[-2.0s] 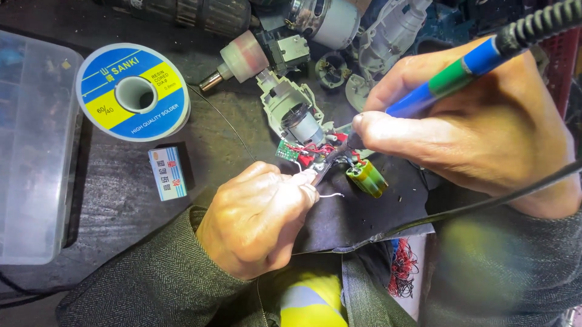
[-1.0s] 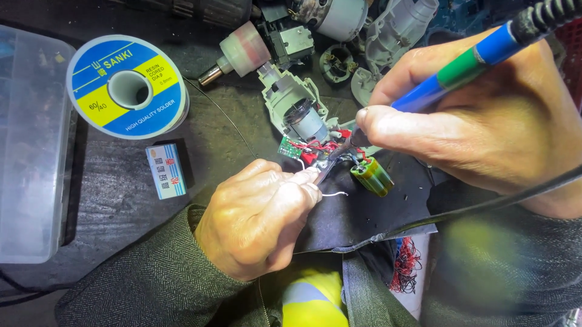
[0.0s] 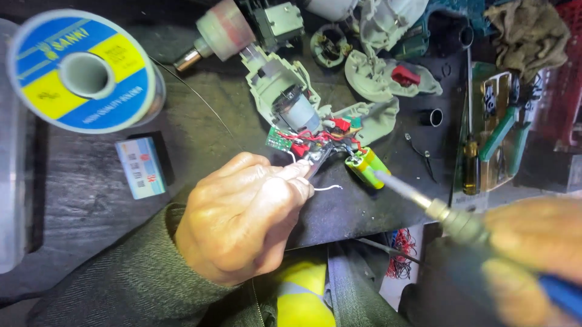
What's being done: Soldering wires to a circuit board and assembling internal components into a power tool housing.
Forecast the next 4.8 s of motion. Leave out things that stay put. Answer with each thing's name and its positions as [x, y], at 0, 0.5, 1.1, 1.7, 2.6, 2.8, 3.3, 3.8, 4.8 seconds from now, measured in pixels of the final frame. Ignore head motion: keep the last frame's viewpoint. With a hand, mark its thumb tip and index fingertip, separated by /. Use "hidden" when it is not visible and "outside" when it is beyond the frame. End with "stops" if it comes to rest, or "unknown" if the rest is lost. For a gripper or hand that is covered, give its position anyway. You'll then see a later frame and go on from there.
blue and green soldering iron: [473, 232] [371, 230] [352, 218] [346, 215] [349, 215] stops
metal tweezers: [316, 165] [313, 171] [306, 173] [304, 172] [300, 167] [300, 167] [299, 167] [300, 168] [305, 167]
left hand: [288, 205]/[303, 195] [304, 184]/[300, 184] [305, 179]/[301, 180] [303, 181]/[300, 179] [297, 176]/[288, 177] stops
right hand: [495, 269]/[494, 227] [364, 239]/[374, 240] [345, 243]/[350, 233] [335, 240]/[345, 227] [337, 240]/[346, 227] [337, 238]/[346, 227] [338, 242]/[347, 231] [338, 240]/[348, 229] [340, 244]/[354, 231]

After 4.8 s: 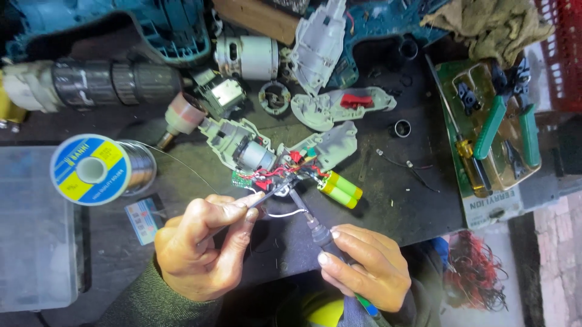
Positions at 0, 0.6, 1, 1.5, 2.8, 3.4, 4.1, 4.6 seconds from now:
blue and green soldering iron: [325, 241] [356, 244] [354, 245] [355, 243] [357, 246] [358, 246] [493, 199] [482, 204]
left hand: [251, 214]/[239, 214] [247, 215]/[243, 214] [243, 220]/[227, 212] [246, 217]/[238, 213] [244, 217]/[232, 214] [244, 221]/[236, 216] [251, 213]/[242, 209] [252, 215]/[242, 212]
right hand: [320, 268]/[324, 254] [347, 267]/[357, 258] [352, 262]/[350, 257] [360, 260]/[353, 254] [350, 263]/[362, 263] [349, 266]/[360, 261] [485, 226]/[479, 211] [484, 230]/[472, 216]

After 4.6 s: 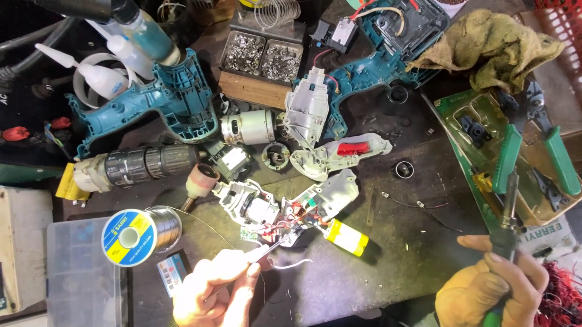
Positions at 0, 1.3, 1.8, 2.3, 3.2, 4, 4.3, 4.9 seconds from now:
blue and green soldering iron: [503, 245] [492, 251] [486, 249] [488, 248] [492, 246] [348, 257] [330, 263] [336, 257]
metal tweezers: [257, 257] hidden hidden hidden [245, 292] [250, 288] [254, 285] [256, 287]
thin white wire: [284, 267] [284, 267] [284, 267] [284, 267] [280, 264] [273, 264] [271, 267] [271, 261]
right hand: [507, 277]/[496, 259] [494, 275]/[483, 265] [490, 284]/[476, 264] [487, 270]/[475, 261] [497, 251]/[474, 256] [318, 271]/[331, 282] [312, 266]/[310, 277] [317, 261]/[318, 280]

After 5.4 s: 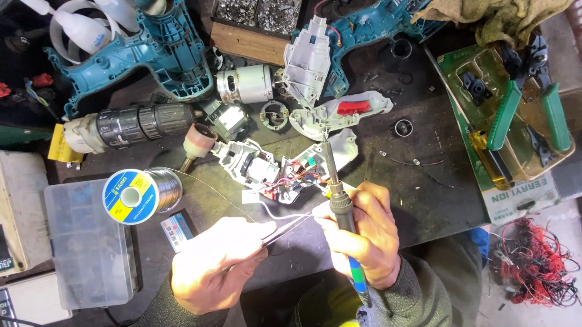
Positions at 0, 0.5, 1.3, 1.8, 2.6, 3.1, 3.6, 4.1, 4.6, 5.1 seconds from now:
blue and green soldering iron: [344, 213] [346, 213] [354, 214] [351, 217] [352, 216] [350, 209] [377, 233] [354, 249] [342, 245] [335, 239]
metal tweezers: [268, 239] [272, 240] [269, 247] [272, 260] [267, 261] [258, 262] [235, 248] [251, 247] [246, 240] [247, 231]
thin white wire: [280, 217] [283, 217] [288, 219] [312, 216] [314, 215] [312, 214] [276, 203] [285, 196] [284, 191] [285, 191]
left hand: [262, 252]/[260, 244] [262, 252]/[266, 249] [264, 253]/[259, 245] [306, 248]/[307, 237] [296, 246]/[303, 235] [286, 246]/[290, 227] [262, 226]/[256, 218] [275, 217]/[277, 209] [275, 214]/[278, 205] [268, 215]/[277, 203]
right hand: [325, 215]/[329, 233] [327, 214]/[331, 232] [335, 211]/[339, 235] [335, 217]/[340, 237] [336, 215]/[340, 234] [334, 209]/[334, 225] [381, 287]/[364, 251] [348, 258]/[368, 256] [337, 254]/[356, 254] [334, 247]/[349, 251]

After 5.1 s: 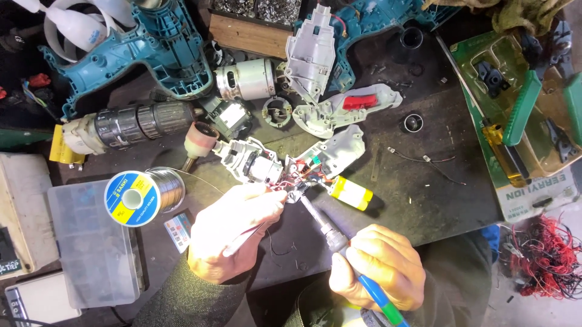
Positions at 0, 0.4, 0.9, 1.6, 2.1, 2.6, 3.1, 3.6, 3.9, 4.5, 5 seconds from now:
right hand: [338, 252]/[354, 257] [328, 255]/[343, 252] [327, 258]/[344, 253] [328, 256]/[344, 252] [325, 257]/[341, 251] stops

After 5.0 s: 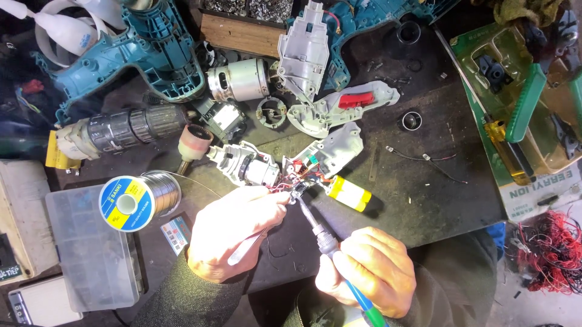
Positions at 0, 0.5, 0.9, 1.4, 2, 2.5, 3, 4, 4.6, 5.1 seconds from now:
blue and green soldering iron: [330, 247] [331, 247] [330, 247] [341, 251] [356, 245] [378, 240] [376, 240] [436, 237] [461, 223] [457, 221]
left hand: [273, 218]/[280, 213] [270, 219]/[281, 213] [270, 220]/[280, 214] [265, 214]/[281, 212] [272, 212]/[281, 213] [273, 219]/[282, 214] [272, 218]/[282, 212] [277, 213]/[285, 214] [284, 212]/[286, 210] [279, 215]/[279, 210]
right hand: [322, 261]/[338, 255] [322, 260]/[339, 257] [322, 260]/[339, 256] [336, 266]/[356, 262] [357, 253]/[373, 257] [377, 257]/[392, 258] [376, 259]/[389, 254] [412, 259]/[414, 240] [460, 248]/[451, 239] [454, 241]/[446, 236]

